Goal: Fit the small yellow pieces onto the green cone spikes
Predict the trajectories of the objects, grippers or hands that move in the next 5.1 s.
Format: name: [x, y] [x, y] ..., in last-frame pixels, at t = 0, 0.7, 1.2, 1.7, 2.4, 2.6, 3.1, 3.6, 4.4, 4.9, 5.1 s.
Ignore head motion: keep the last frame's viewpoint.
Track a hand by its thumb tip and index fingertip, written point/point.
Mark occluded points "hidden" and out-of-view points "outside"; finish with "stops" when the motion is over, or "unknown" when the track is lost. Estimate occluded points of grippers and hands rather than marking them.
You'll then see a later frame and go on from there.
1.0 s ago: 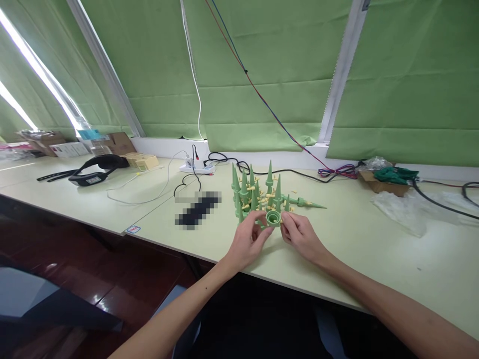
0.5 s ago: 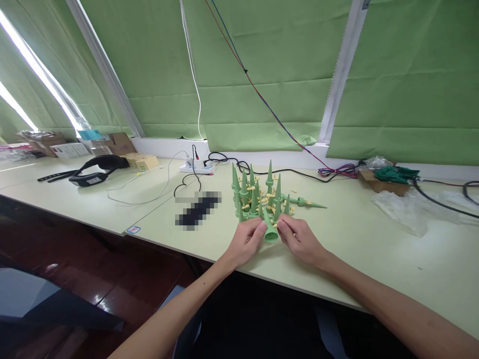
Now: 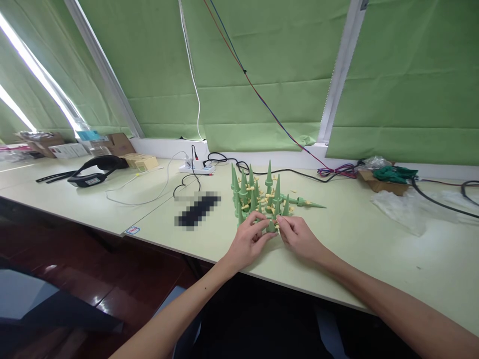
green cone spike: [270, 225] [272, 233] [270, 224] [268, 227] [270, 224] [268, 223] [267, 228] [266, 236] stops
small yellow valve piece: [278, 226] [276, 222] [275, 224] [275, 225] [274, 225] [274, 225] [272, 226] [272, 237] [271, 239] [276, 235] [276, 234]
left hand: [274, 234]/[274, 233] [269, 223]/[260, 238] [275, 232]/[272, 225] [263, 220]/[258, 243] [272, 232]/[273, 233] [269, 227]/[274, 227] [265, 221]/[264, 234] [267, 223]/[264, 241] [268, 224]/[267, 240] [269, 225]/[267, 234] [271, 228]/[269, 231]
right hand: [276, 217]/[287, 235] [277, 219]/[286, 233] [278, 216]/[288, 237] [276, 221]/[284, 237] [276, 218]/[289, 236] [274, 218]/[284, 236] [271, 227]/[283, 239] [271, 238]/[282, 246] [270, 240]/[278, 247] [293, 193]/[300, 207] [299, 183]/[299, 186]

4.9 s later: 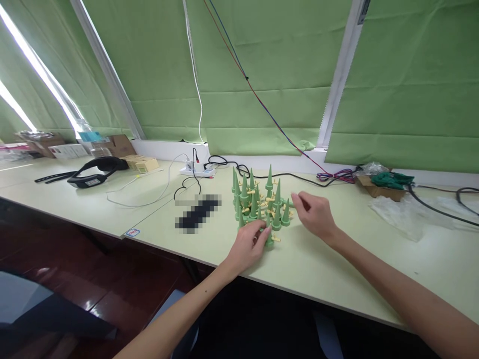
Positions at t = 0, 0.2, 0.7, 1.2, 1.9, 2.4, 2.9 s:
green cone spike: [269, 238] [269, 238] [268, 236] [268, 236] [269, 232] [269, 230] [261, 223]
small yellow valve piece: [276, 238] [277, 238] [276, 237] [276, 237] [276, 235] [276, 235] [270, 226]
small yellow piece: [293, 196] [293, 195] [293, 194] [298, 180] [289, 208] [280, 219] [279, 224]
left hand: [269, 228]/[267, 238] [271, 232]/[269, 234] [266, 226]/[265, 230] [264, 223]/[263, 228] [275, 232]/[269, 228] [276, 238]/[271, 239] [270, 228]/[268, 229]
right hand: [294, 197]/[300, 211] [299, 187]/[299, 190] [293, 195]/[294, 194] [298, 186]/[296, 186] [293, 211]/[290, 211] [283, 221]/[280, 224] [282, 222]/[280, 226]

